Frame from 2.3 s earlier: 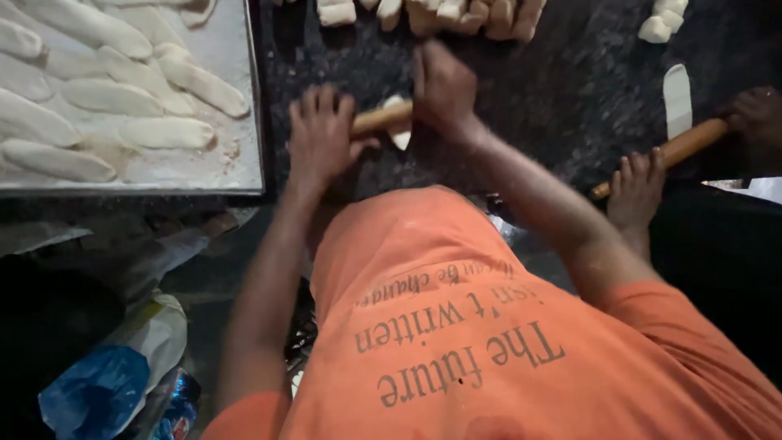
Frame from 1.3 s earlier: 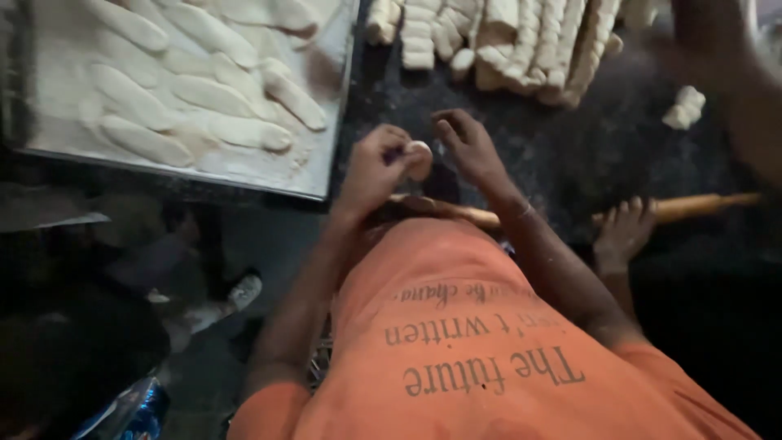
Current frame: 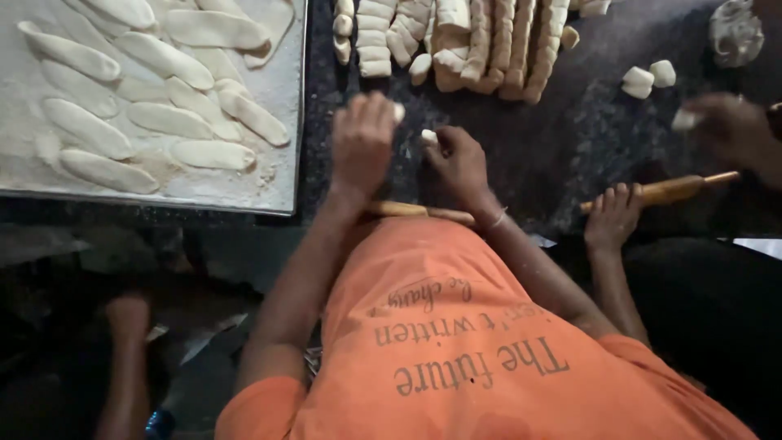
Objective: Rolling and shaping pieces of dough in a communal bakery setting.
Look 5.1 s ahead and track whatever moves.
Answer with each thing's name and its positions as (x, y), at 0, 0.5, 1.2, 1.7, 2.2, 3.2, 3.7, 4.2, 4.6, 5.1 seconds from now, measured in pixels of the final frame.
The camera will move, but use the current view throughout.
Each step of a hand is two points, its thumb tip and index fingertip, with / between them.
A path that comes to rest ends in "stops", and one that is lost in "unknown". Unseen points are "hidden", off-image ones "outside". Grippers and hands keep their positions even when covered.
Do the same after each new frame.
wooden rolling pin: (415, 213) (438, 195) (415, 159) (403, 199) (403, 199) (419, 171) (399, 143) (414, 187) (389, 190) (389, 190)
small dough piece: (429, 137) (423, 146) (414, 141) (413, 170) hidden hidden hidden hidden hidden hidden
short row of cut dough: (396, 112) (352, 77) (352, 77) (352, 77) (319, 87) (359, 79) (359, 79) (359, 79) (359, 79) (330, 83)
small dough piece: hidden hidden hidden hidden hidden (417, 143) (410, 147) (410, 147) (408, 157) hidden
left hand: (389, 121)/(387, 102) (408, 206)/(403, 176) (402, 185)/(383, 148) (398, 152)/(390, 132) (201, 15)/(194, 16) (386, 183)/(385, 154) (393, 164)/(371, 136) (396, 202)/(387, 177) (391, 134)/(382, 123) (170, 77)/(150, 67)
right hand: (422, 147)/(428, 137) (417, 155)/(431, 143) (440, 120)/(445, 119) (401, 136)/(408, 127) (329, 88)/(339, 68) (408, 148)/(424, 135) (430, 102)/(444, 92) (453, 149)/(459, 151) (399, 122)/(405, 124) (351, 87)/(366, 74)

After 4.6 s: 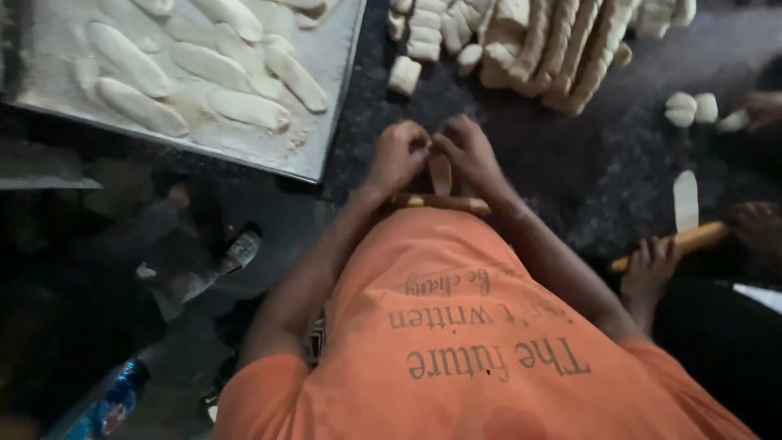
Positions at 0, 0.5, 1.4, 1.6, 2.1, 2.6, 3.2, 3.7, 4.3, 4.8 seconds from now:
wooden rolling pin: (440, 203) (440, 203) (451, 203) (454, 181) (446, 149) (432, 192) (432, 192) (429, 162) (438, 186) (444, 200)
short row of cut dough: (404, 75) (381, 84) hidden hidden hidden hidden hidden hidden hidden hidden
small dough piece: hidden hidden (448, 154) (449, 158) (450, 142) (444, 173) hidden hidden hidden hidden
small dough piece: hidden hidden (412, 86) (412, 86) (412, 86) (412, 86) (426, 112) (439, 143) (447, 148) (423, 160)
left hand: (427, 144)/(420, 132) (216, 53)/(199, 40) (421, 210)/(422, 186) (425, 199)/(416, 178) (425, 172)/(409, 136) (434, 156)/(425, 138) (321, 133)/(312, 128) (409, 180)/(402, 156) (424, 192)/(415, 168) (407, 146)/(405, 136)
right hand: (435, 133)/(441, 136) (392, 91)/(410, 80) (445, 157)/(460, 145) (457, 150)/(472, 145) (489, 106)/(495, 93) (438, 140)/(445, 133) (418, 118)/(432, 108) (447, 142)/(460, 140) (471, 155)/(478, 156) (459, 117)/(465, 98)

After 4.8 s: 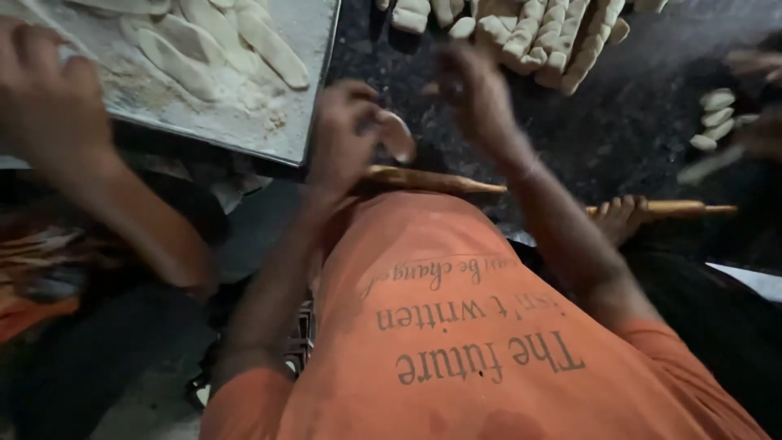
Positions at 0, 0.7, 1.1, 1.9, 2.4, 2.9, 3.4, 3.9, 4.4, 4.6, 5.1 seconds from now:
wooden rolling pin: (418, 180) (413, 162) (412, 160) (413, 161) (409, 100) (421, 158) (418, 172) stops
small dough piece: hidden (425, 96) (423, 108) (421, 110) (423, 108) (423, 108) (386, 119) hidden hidden hidden hidden
short row of cut dough: hidden hidden hidden hidden hidden hidden hidden outside (438, 107) (428, 102) (437, 24)
small dough piece: hidden hidden hidden hidden hidden hidden hidden hidden hidden (478, 100) (449, 120)
left hand: (376, 120)/(373, 110) (392, 178)/(394, 141) (392, 175)/(393, 139) (392, 169)/(392, 143) (400, 118)/(377, 65) (407, 165)/(397, 142) (373, 100)/(366, 93) (326, 82)/(303, 56) (423, 133)/(430, 93) (431, 111)/(431, 87) (408, 162)/(415, 126)
right hand: (432, 85)/(438, 63) (423, 112)/(435, 89) (432, 96)/(427, 103) (417, 114)/(431, 103) (458, 39)/(463, 35) (455, 114)/(463, 108) (399, 76)/(403, 39) outside (434, 121)/(436, 97) (466, 101)/(467, 91) (439, 125)/(462, 85)

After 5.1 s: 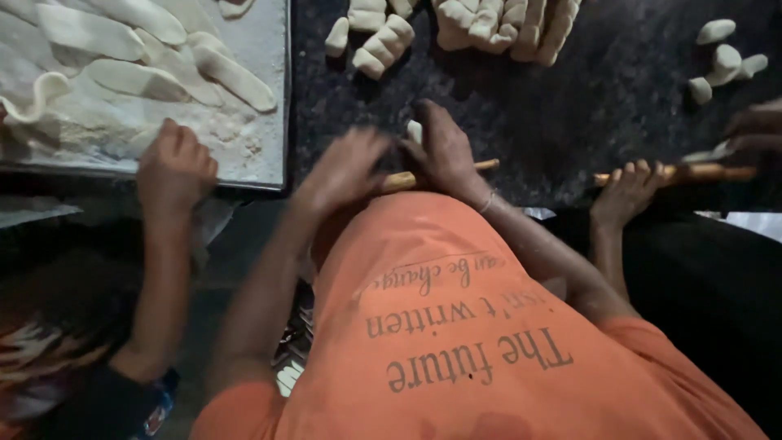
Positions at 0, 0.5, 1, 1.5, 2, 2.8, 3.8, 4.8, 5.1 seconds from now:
wooden rolling pin: (403, 180) (401, 142) (409, 165) (412, 191) (412, 191) (412, 191) (409, 158) (406, 179) (406, 179)
short row of cut dough: (384, 46) (384, 46) (384, 46) (384, 46) (389, 77) (412, 91) hidden hidden hidden
small dough piece: (415, 132) (412, 127) (412, 127) (407, 156) hidden hidden hidden hidden hidden
small dough piece: hidden hidden hidden hidden hidden hidden (389, 129) (393, 132) (391, 146)
left hand: (384, 174)/(386, 138) (386, 164)/(374, 124) (396, 188)/(379, 156) (395, 143)/(388, 130) (276, 101)/(245, 75) (413, 87)/(401, 73) (372, 176)/(369, 150) (388, 146)/(374, 131) (370, 131)/(362, 119)
right hand: (410, 134)/(427, 93) (428, 100)/(440, 92) (449, 125)/(453, 127) (396, 126)/(401, 113) (402, 79)/(422, 67) (419, 91)/(417, 76) (392, 127)/(409, 118) (393, 113)/(405, 94) (392, 113)/(394, 99)

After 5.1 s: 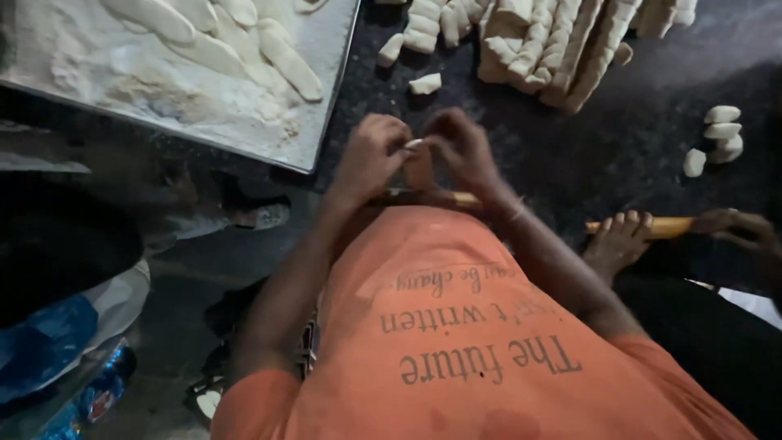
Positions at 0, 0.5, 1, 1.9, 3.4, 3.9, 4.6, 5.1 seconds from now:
wooden rolling pin: (430, 198) (430, 198) (417, 157) (425, 194) (428, 123) (420, 198) (432, 197) (432, 197)
small dough piece: (425, 83) (431, 132) (424, 147) (427, 153) hidden hidden hidden hidden
small dough piece: (390, 49) (390, 49) (390, 49) (390, 49) (390, 49) (390, 49) (198, 20) hidden
left hand: (402, 146)/(396, 133) (338, 152)/(333, 129) (394, 177)/(384, 152) (411, 147)/(404, 117) (415, 147)/(394, 101) (410, 192)/(403, 174) (261, 84)/(242, 62) (436, 136)/(431, 120)
right hand: (424, 134)/(428, 122) (421, 136)/(438, 116) (437, 130)/(460, 105) (425, 112)/(433, 105) (471, 60)/(473, 49) (441, 145)/(451, 136) outside (443, 131)/(442, 118)

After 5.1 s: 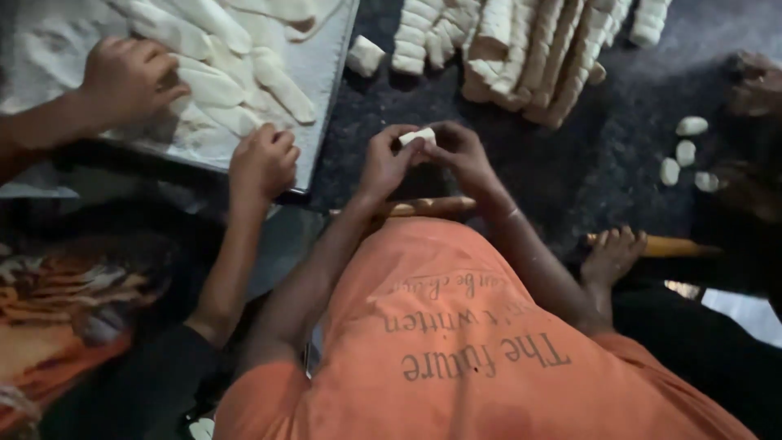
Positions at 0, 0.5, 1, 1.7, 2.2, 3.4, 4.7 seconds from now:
wooden rolling pin: (422, 207) (422, 207) (424, 189) (425, 201) (445, 212) (421, 148) (410, 199)
small dough piece: (425, 137) (433, 140) (423, 159) (420, 159) (430, 195) hidden hidden
small dough piece: (411, 139) (421, 114) (429, 95) (429, 95) (429, 95) (429, 95) (262, 121)
left hand: (420, 144)/(414, 129) (402, 154)/(405, 125) (402, 200)/(393, 176) (404, 216)/(396, 191) (416, 178)/(416, 169) (405, 163)/(384, 126) (273, 139)/(268, 126)
right hand: (427, 139)/(424, 126) (427, 142)/(443, 136) (431, 152)/(442, 148) (455, 175)/(461, 171) (414, 163)/(418, 146) (448, 103)/(453, 96) (354, 53)/(364, 37)

